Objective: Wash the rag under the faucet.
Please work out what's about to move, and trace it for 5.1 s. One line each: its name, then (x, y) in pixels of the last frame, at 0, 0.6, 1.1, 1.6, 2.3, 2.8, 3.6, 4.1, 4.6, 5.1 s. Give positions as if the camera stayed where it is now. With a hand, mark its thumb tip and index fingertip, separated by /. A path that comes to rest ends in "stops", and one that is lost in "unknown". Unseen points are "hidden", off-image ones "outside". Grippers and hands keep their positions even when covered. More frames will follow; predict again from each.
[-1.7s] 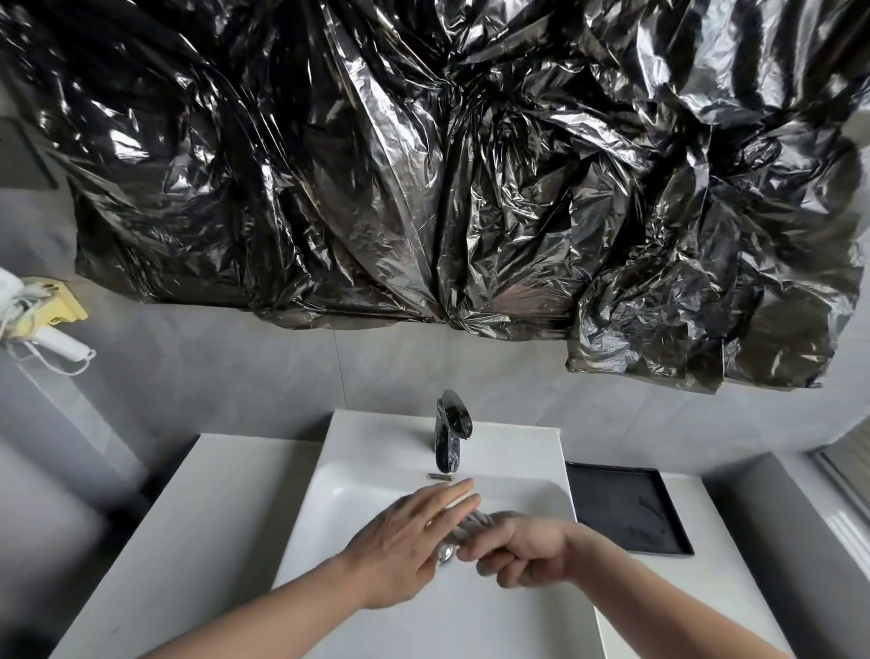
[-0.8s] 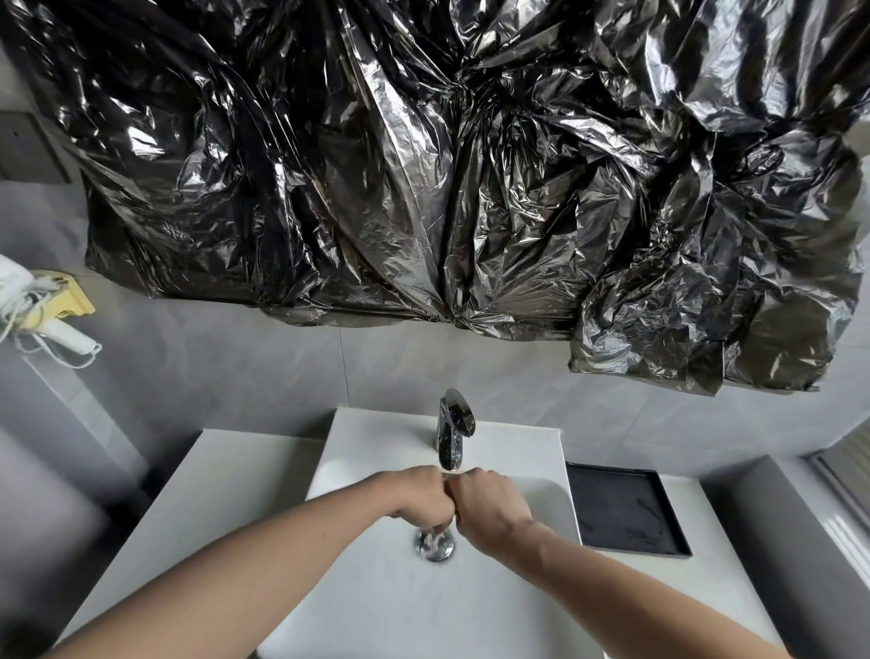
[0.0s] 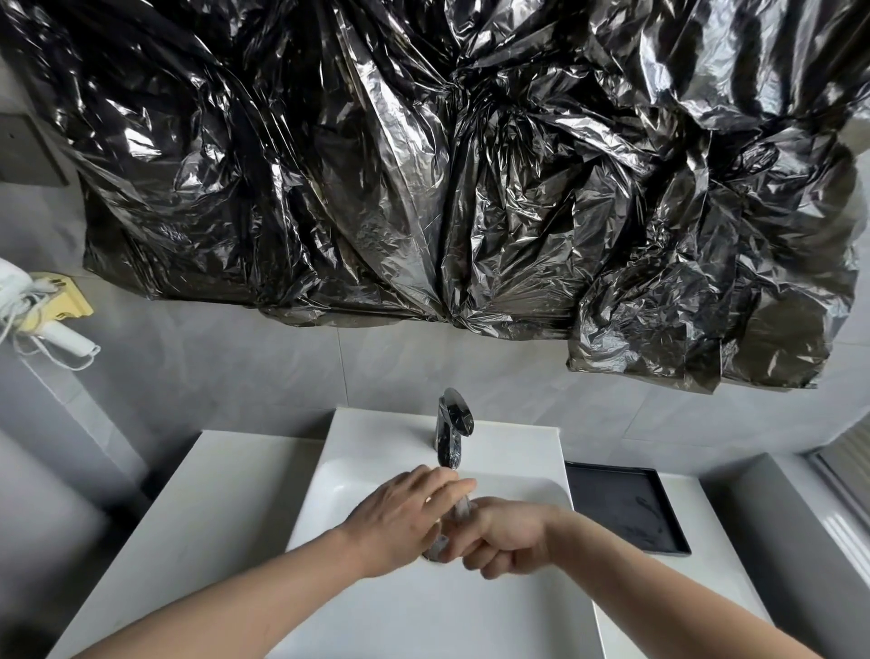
small gray rag: (459, 511) (459, 508) (459, 505) (458, 503) hidden hidden (450, 585) (448, 610) (457, 594) outside
left hand: (433, 536)/(465, 486) (433, 498)/(433, 497) (455, 538)/(458, 540) (425, 505)/(459, 483) (413, 485)/(420, 483) (446, 566)/(448, 552) (421, 537)/(446, 527) (443, 559)/(426, 571) (416, 549)/(414, 567) (439, 650)/(418, 635)
right hand: (441, 558)/(454, 531) (479, 500)/(471, 506) (472, 510)/(468, 504) (448, 529)/(457, 516) (455, 515)/(454, 524) (457, 513)/(465, 524) (483, 536)/(498, 583) (452, 589)/(447, 601) (474, 615)/(461, 594) (482, 658)/outside

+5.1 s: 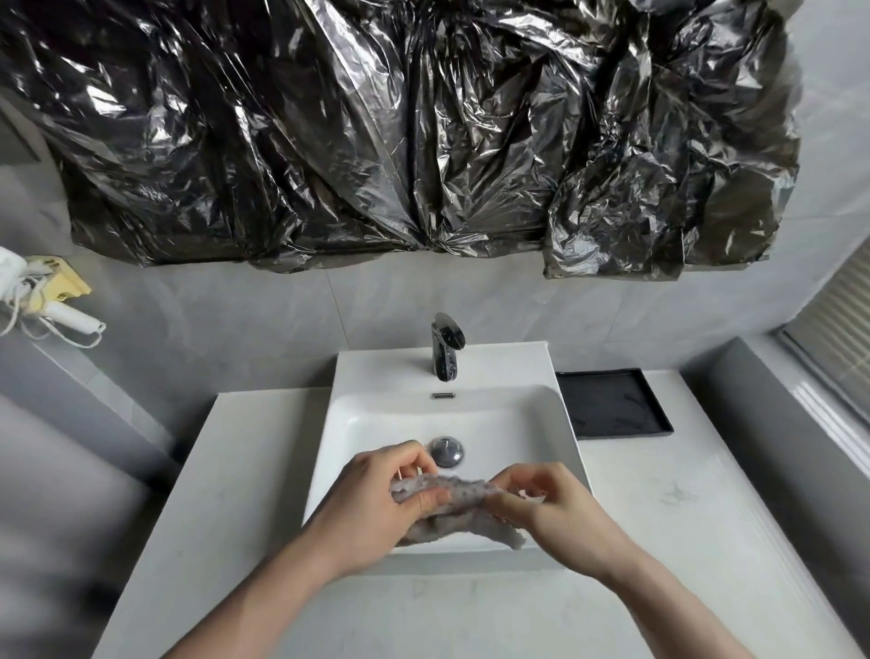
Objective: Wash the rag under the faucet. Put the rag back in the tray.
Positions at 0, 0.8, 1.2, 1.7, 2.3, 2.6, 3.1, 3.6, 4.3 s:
small gray rag: (458, 508) (485, 628) outside outside outside outside outside (514, 656) (654, 463)
left hand: (450, 490)/(431, 482) (418, 634)/(426, 628) outside (424, 648)/(421, 613) outside/(454, 641) outside/(422, 656) (433, 656)/(427, 607) (484, 631)/(520, 584) (633, 442)/(627, 448)
right hand: (485, 492)/(490, 517) (576, 640)/(559, 636) outside (545, 621)/(544, 592) (523, 627)/(528, 631) (462, 637)/(462, 638) outside/(501, 646) outside/(538, 654) (681, 449)/(676, 460)

